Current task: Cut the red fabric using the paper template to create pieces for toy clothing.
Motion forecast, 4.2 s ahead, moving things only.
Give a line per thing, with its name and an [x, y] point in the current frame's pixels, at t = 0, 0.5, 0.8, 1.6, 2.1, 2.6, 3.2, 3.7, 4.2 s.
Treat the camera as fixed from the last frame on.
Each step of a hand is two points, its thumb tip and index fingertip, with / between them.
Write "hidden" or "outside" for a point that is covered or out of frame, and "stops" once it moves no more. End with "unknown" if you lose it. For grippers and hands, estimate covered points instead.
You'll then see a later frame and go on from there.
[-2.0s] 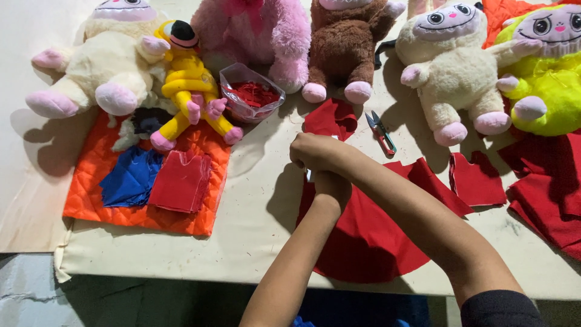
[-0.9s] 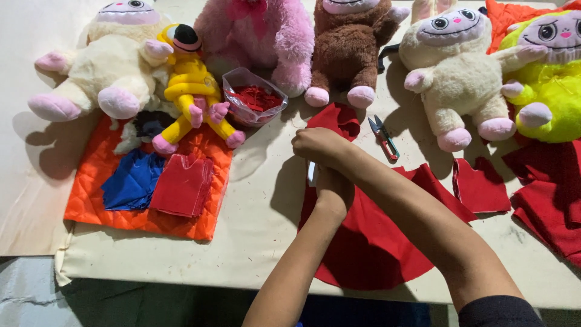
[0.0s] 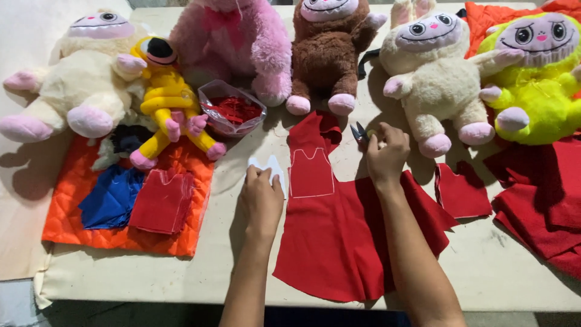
large red fabric with traced outline: [340, 223] [340, 223] [329, 219] [327, 218] stops
white paper template: [267, 173] [247, 178] stops
thread snips: [361, 136] [352, 134] [349, 131] [344, 144] [344, 144] [336, 155] [328, 158] stops
small yellow tailor's chalk: [381, 144] hidden hidden [367, 134] stops
left hand: [276, 178]/[270, 172] [292, 150]/[284, 144] [295, 150]/[288, 152] [313, 159]/[310, 137] [309, 164]/[320, 147] [315, 158]/[315, 134] [322, 162]/[315, 131] stops
right hand: [373, 137]/[379, 125] [355, 144]/[361, 137] [359, 138]/[357, 138] [349, 148]/[347, 147] [351, 149]/[341, 145] [347, 151]/[336, 164] [337, 157]/[330, 167] stops

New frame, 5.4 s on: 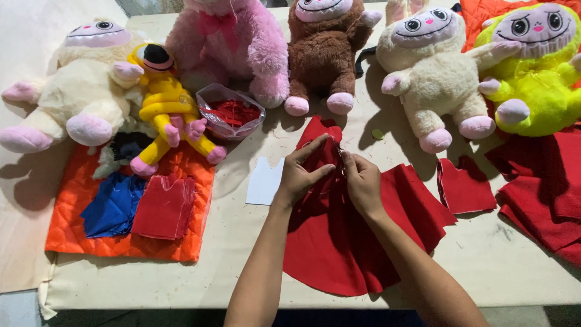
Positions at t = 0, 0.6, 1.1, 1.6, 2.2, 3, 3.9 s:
thread snips: [341, 154] [342, 153] [341, 152] [340, 150] [363, 151] [346, 160] [348, 166]
left hand: [337, 168]/[327, 133] [339, 171]/[329, 135] [340, 172]/[331, 136] [340, 177]/[331, 137] [328, 167]/[320, 133] [331, 186]/[333, 147] [333, 193]/[337, 153]
right hand: [345, 153]/[341, 172] [346, 152]/[339, 169] [345, 151]/[339, 171] [348, 149]/[344, 171] [368, 138]/[362, 164] [347, 156]/[350, 174] [352, 165]/[354, 178]

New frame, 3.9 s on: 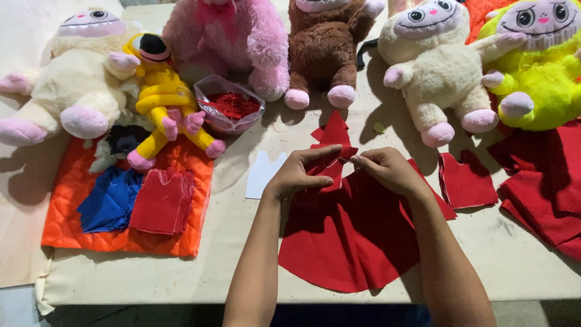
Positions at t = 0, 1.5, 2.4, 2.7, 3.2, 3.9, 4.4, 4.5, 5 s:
thread snips: [350, 160] [346, 158] [360, 145] [344, 157] [358, 158] [338, 187] [371, 141] [363, 142] [369, 143]
left hand: [335, 187]/[340, 147] [331, 184]/[335, 144] [321, 158]/[302, 113] [324, 161]/[306, 115] [306, 141]/[300, 118] [316, 162]/[305, 124] [315, 163]/[327, 135] [324, 162]/[331, 137] [323, 180]/[332, 167]
right hand: [354, 159]/[356, 172] [345, 155]/[351, 173] [351, 149]/[349, 146] [338, 166]/[335, 158] [349, 172]/[350, 167] [332, 201]/[322, 195] [355, 142]/[353, 147] [355, 143]/[351, 150] [346, 157]/[354, 152]

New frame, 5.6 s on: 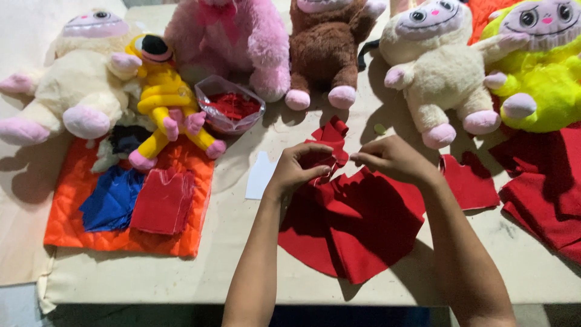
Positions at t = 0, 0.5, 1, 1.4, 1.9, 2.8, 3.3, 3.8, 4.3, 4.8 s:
thread snips: [354, 157] [348, 163] [342, 166] [342, 166] [342, 165] [342, 162] [340, 164] [339, 163] stops
left hand: [333, 172]/[333, 148] [334, 172]/[339, 151] [334, 176]/[341, 157] [335, 178]/[342, 157] [336, 175]/[346, 152] [336, 177]/[345, 152] [335, 179]/[345, 153] [336, 178]/[345, 151] [337, 178]/[346, 150] [337, 173]/[343, 143]
right hand: [355, 156]/[355, 165] [355, 161]/[354, 169] [346, 164]/[346, 171] [347, 165]/[345, 173] [341, 166]/[346, 177] [344, 164]/[347, 174] [344, 165]/[344, 172] [343, 164]/[343, 171] [341, 163]/[344, 172] [340, 159]/[341, 169]

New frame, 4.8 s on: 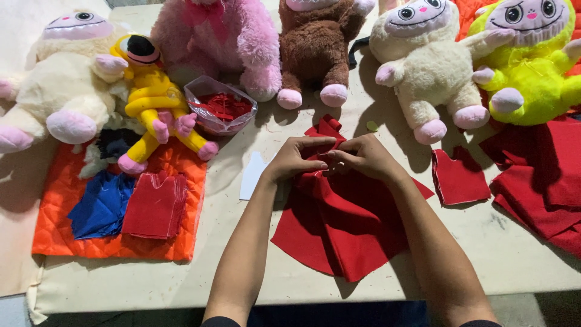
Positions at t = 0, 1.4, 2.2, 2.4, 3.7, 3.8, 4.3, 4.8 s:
thread snips: [327, 155] [323, 143] [322, 145] [322, 145] [326, 142] stops
left hand: [327, 168]/[333, 138] [327, 152]/[322, 115] [317, 154]/[316, 117] [320, 154]/[317, 117] [325, 153]/[317, 113] [327, 155]/[319, 115] [330, 156]/[319, 112] [332, 159]/[323, 115]
right hand: [330, 155]/[332, 164] [326, 140]/[325, 149] [324, 142]/[321, 147] [325, 142]/[321, 148] [329, 142]/[321, 146] [328, 141]/[320, 146] [328, 140]/[319, 145] [330, 139]/[325, 151]

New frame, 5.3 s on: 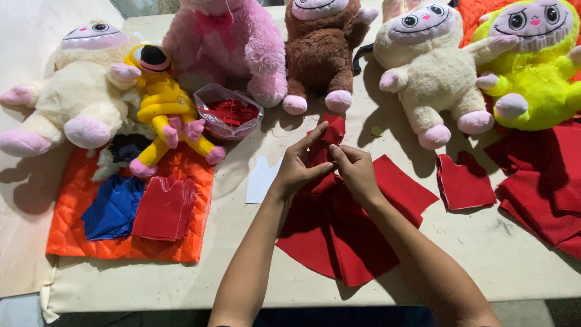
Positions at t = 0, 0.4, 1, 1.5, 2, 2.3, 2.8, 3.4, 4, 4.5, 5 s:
large red fabric with traced outline: [338, 211] [338, 211] [338, 208] [335, 208] [336, 208] [336, 208] [337, 208] [337, 209] [342, 210] [326, 201] [289, 205]
thread snips: [331, 147] [331, 146] [346, 143] [336, 149] [334, 150] [331, 153] [330, 153] [332, 155] [353, 151] [402, 127] [373, 160]
left hand: [334, 166]/[325, 122] [334, 166]/[326, 122] [293, 142]/[293, 123] [326, 156]/[323, 132] [327, 157]/[328, 135] [329, 163]/[329, 138] [330, 170]/[332, 143] [332, 171]/[332, 142] [333, 175]/[340, 141] [315, 195]/[337, 172] [322, 181]/[310, 193]
right hand: [333, 146]/[330, 163] [332, 144]/[330, 160] [352, 139]/[347, 154] [342, 140]/[343, 162] [340, 146]/[344, 168] [336, 146]/[334, 164] [335, 153]/[335, 166] [341, 154]/[336, 165] [344, 163]/[337, 155] [379, 136]/[383, 136] [355, 178]/[366, 187]

